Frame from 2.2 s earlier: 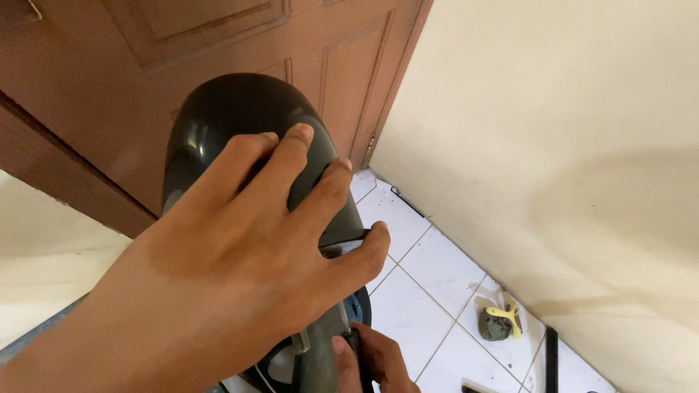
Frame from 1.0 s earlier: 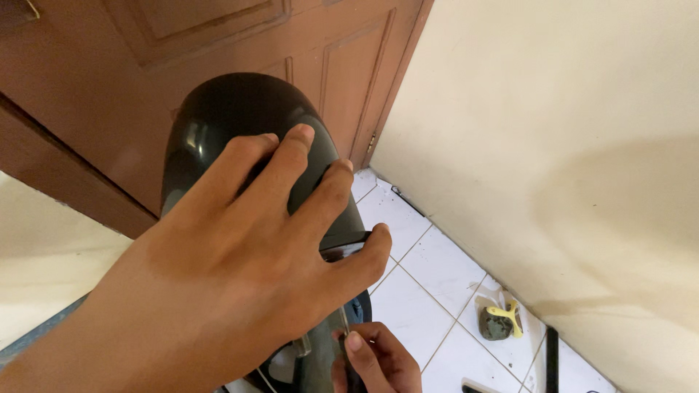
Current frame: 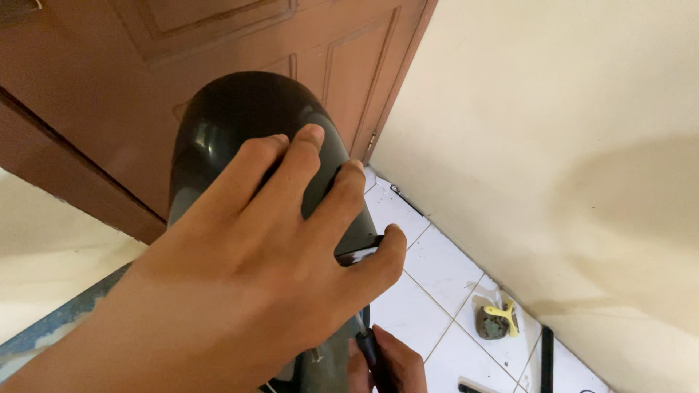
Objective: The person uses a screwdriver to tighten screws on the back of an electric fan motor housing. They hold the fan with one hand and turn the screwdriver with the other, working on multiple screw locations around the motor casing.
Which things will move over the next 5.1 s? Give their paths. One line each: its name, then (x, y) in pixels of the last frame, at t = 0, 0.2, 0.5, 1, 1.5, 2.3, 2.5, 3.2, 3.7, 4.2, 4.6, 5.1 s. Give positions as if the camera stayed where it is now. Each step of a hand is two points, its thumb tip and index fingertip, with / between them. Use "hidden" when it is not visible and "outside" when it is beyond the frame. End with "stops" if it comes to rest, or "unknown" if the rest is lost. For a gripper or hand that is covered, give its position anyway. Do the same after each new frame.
black standing fan with motor housing: (271, 180) (267, 177) (277, 177) (266, 183) (249, 183) (291, 183) (283, 189) (283, 189) (283, 189) (283, 192) (284, 197) (286, 203)
black-handled screwdriver: (366, 338) (365, 335) (365, 330) (359, 324) (355, 329) (345, 339) (344, 332) (345, 331) (336, 331) (327, 331) (301, 341) (292, 349)
left hand: (344, 278)/(379, 229) (323, 268)/(386, 213) (363, 250)/(361, 215) (368, 254)/(357, 219) (347, 257)/(357, 227) (379, 279)/(368, 242) (272, 330)/(269, 306) outside/(316, 367) (307, 390)/(309, 369) (309, 392)/(309, 386) (287, 392)/outside (251, 384)/(271, 360)
right hand: (358, 346)/(383, 338) (357, 344)/(382, 332) (361, 338)/(381, 329) (356, 334)/(374, 320) (355, 337)/(371, 330) (343, 342)/(354, 329) (349, 335)/(353, 324) (353, 336)/(350, 316) (380, 230)/(369, 207) (353, 249)/(342, 236) (350, 267)/(343, 253) (345, 280)/(336, 285)

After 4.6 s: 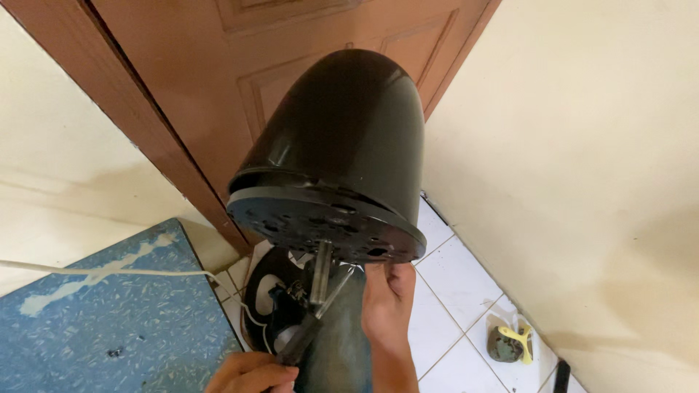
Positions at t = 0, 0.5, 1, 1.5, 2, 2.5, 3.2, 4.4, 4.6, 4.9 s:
black-handled screwdriver: (312, 321) (301, 329) (297, 330) (299, 332) (292, 325) (289, 328) (293, 326) (297, 331) (295, 329) (299, 335)
left hand: (292, 368)/(287, 373) (258, 354)/(278, 335) (283, 346)/(277, 332) (289, 365)/(279, 341) (279, 359)/(270, 337) (274, 352)/(267, 332) (280, 350)/(268, 339) (262, 347)/(265, 324) (267, 334)/(287, 344) (278, 347)/(298, 369)
right hand: (372, 255)/(367, 240) (365, 268)/(355, 271) (360, 274)/(353, 277) (360, 276)/(353, 271) (347, 276)/(350, 260) (341, 273)/(348, 260) (344, 273)/(348, 271) stops

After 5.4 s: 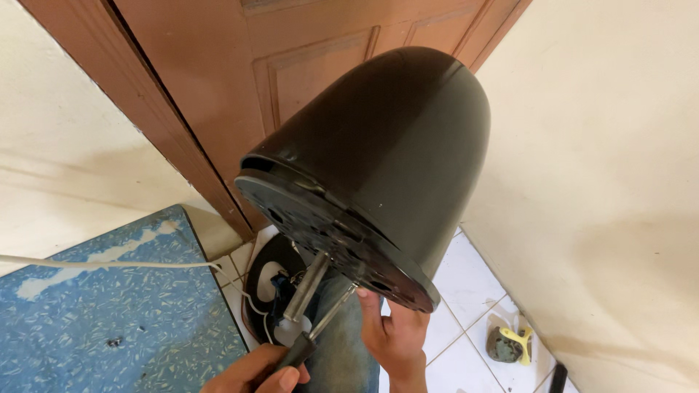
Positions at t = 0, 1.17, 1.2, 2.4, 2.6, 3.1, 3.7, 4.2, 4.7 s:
left hand: (299, 355)/(293, 363) (298, 359)/(281, 346) (298, 360)/(279, 345) (283, 358)/(277, 355) (278, 352)/(269, 368) (297, 372)/(281, 351) (299, 367)/(276, 364) (296, 365)/(283, 352) (277, 363)/(273, 352)

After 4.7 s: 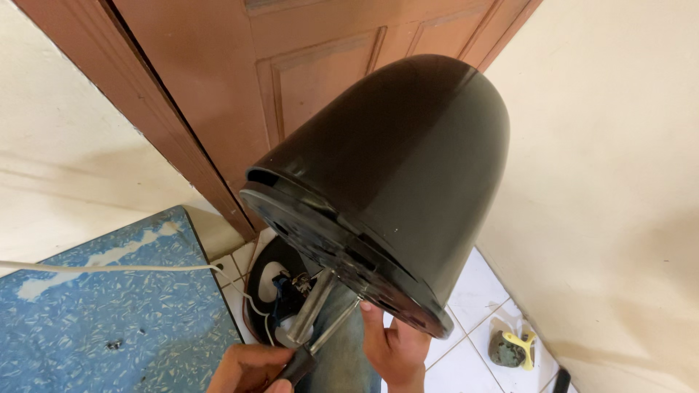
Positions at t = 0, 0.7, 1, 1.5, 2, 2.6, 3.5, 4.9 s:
left hand: (279, 371)/(274, 359) (292, 368)/(279, 375) (293, 366)/(281, 373) (301, 371)/(290, 369) (297, 376)/(304, 375) (306, 376)/(289, 360) (304, 379)/(300, 345) unknown

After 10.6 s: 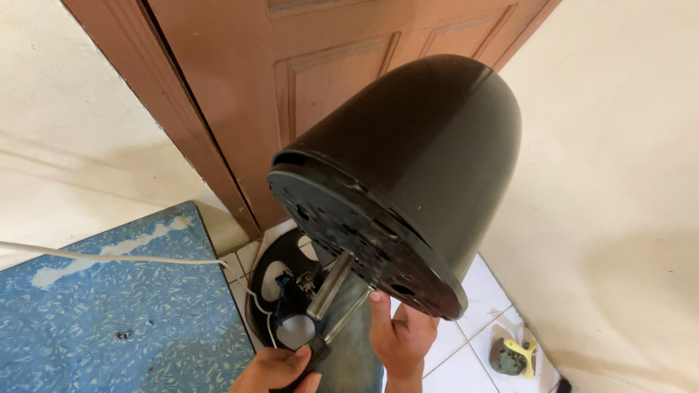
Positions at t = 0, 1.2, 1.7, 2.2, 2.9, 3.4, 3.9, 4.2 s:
black standing fan with motor housing: (399, 184) (409, 189) (408, 187) (403, 165) (434, 142) stops
black-handled screwdriver: (320, 346) (273, 326) (273, 329) (292, 337) (255, 349) (176, 377) (130, 387) (114, 385)
left hand: (312, 367)/(304, 353) (261, 345)/(244, 329) (269, 346)/(246, 330) (281, 352)/(263, 335) (248, 366)/(229, 350) outside/(155, 386) outside outside/(105, 385)
right hand: (375, 288)/(391, 274) (384, 294)/(395, 266) (385, 295)/(399, 265) (410, 284)/(424, 250) (315, 341)/(342, 302) (160, 386)/(151, 353) outside/(74, 391) outside/(85, 376)

